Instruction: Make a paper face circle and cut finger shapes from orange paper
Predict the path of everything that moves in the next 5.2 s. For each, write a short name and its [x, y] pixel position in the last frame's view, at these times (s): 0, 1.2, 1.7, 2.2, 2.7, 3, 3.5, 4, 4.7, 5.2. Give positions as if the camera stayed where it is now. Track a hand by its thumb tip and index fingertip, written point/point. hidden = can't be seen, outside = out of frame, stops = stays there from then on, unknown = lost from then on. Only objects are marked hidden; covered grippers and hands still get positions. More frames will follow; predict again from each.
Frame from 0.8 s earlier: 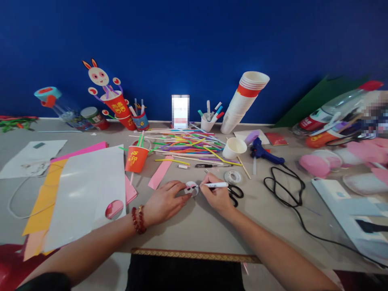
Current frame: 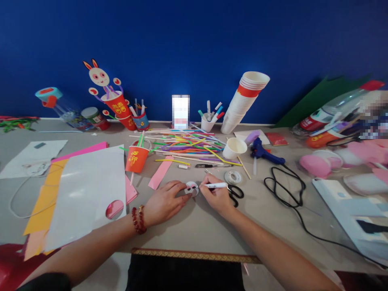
white marker with black tip: [215, 185] [215, 185] [215, 186] [214, 186] [216, 185] [215, 185] [215, 185] [218, 184] [231, 183] [217, 190]
right hand: [202, 186]/[204, 191] [203, 185]/[205, 191] [202, 186]/[204, 191] [201, 186]/[204, 191] [203, 185]/[205, 191] [202, 185]/[204, 191] [202, 186]/[204, 191] [205, 180]/[206, 184] [215, 178]/[214, 177] [203, 187]/[205, 191]

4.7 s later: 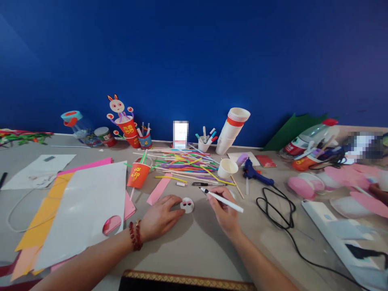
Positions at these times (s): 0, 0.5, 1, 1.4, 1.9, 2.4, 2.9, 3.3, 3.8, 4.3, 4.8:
white marker with black tip: [223, 200] [211, 207] [230, 200] [262, 194] [236, 193] [227, 197] [226, 201] [234, 211] [208, 178] [192, 180] [189, 180]
white marker cap: [180, 184] [180, 184] [180, 184] [183, 185] [186, 185] [200, 194] [205, 198] [213, 215] [193, 181] [180, 180] [177, 179]
left hand: [178, 216]/[186, 212] [179, 216]/[188, 211] [177, 212]/[182, 212] [189, 189]/[191, 189] [186, 186]/[186, 186] [200, 195]/[199, 195] [204, 198]/[202, 200] [212, 214]/[207, 221] [190, 186]/[191, 185] [179, 181]/[179, 180] [189, 217]/[190, 201]
right hand: [209, 195]/[208, 194] [198, 204]/[200, 208] [216, 192]/[218, 193] [242, 182]/[244, 186] [229, 186]/[227, 192] [219, 191]/[218, 196] [217, 194]/[216, 200] [230, 200]/[210, 199] [242, 190]/[227, 177] [238, 185]/[224, 181] [205, 194]/[201, 198]

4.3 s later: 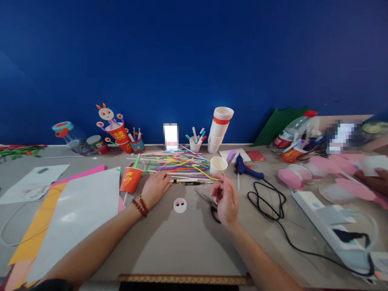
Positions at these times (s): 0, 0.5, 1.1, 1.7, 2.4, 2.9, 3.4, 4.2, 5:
black gel pen: [199, 184] [199, 184] [199, 184] [195, 186] [196, 194] [243, 186] [199, 198] [197, 204] [197, 205]
black pen cap: [189, 184] [189, 184] [189, 184] [186, 187] [180, 206] [163, 218] hidden hidden hidden
left hand: [171, 182]/[171, 181] [181, 216]/[182, 200] [180, 213]/[182, 200] [178, 204]/[180, 190] [179, 207]/[175, 217] [162, 209]/[153, 231] [167, 210]/[171, 210] [167, 216]/[177, 213] [167, 217]/[177, 214]
right hand: [224, 180]/[212, 178] [194, 192]/[191, 196] [204, 182]/[202, 182] [197, 185]/[196, 186] [182, 189]/[180, 202] [227, 177]/[223, 194] [186, 205]/[186, 204] [184, 205]/[186, 210] [184, 205]/[185, 210]

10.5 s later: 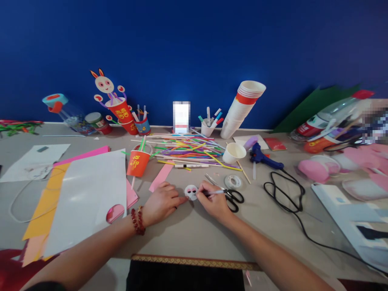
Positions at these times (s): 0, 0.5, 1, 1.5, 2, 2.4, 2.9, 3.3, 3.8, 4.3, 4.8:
black gel pen: [212, 192] [212, 192] [213, 192] [214, 192] [213, 192] [214, 193] [219, 207] [218, 208] [220, 201] [230, 203] [212, 172]
black pen cap: hidden hidden hidden hidden hidden hidden [184, 202] [190, 205] [198, 204] [212, 201] [202, 170]
left hand: [178, 203]/[188, 200] [178, 203]/[188, 200] [178, 203]/[188, 200] [178, 203]/[188, 200] [178, 203]/[189, 200] [178, 202]/[189, 199] [184, 205]/[190, 194] [187, 209]/[197, 197] [204, 211]/[209, 193] [212, 198]/[211, 192] [204, 169]/[203, 167]
right hand: [199, 192]/[200, 198] [199, 192]/[201, 198] [200, 191]/[202, 196] [200, 191]/[201, 196] [200, 191]/[202, 197] [200, 192]/[202, 197] [200, 206]/[199, 205] [202, 208]/[202, 210] [220, 192]/[212, 205] [229, 192]/[218, 207] [216, 185]/[208, 203]

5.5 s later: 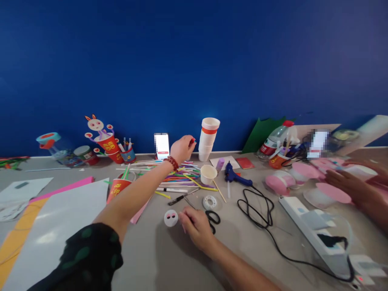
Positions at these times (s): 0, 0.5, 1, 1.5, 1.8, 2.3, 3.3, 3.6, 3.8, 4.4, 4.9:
white marker with red end: [193, 143] [193, 217] [190, 238] [199, 207] [189, 215] [189, 219] stops
red marker cap: hidden [174, 217] [168, 245] [149, 233] [152, 230] [156, 226] stops
left hand: [194, 145]/[193, 144] [173, 220]/[175, 220] [165, 242]/[163, 259] [150, 235]/[150, 242] [156, 232]/[167, 226] [158, 232]/[169, 225] stops
right hand: [179, 213]/[185, 227] [179, 213]/[181, 218] [175, 239]/[176, 250] [194, 203]/[191, 204] [174, 216]/[176, 219] [177, 219]/[177, 223] stops

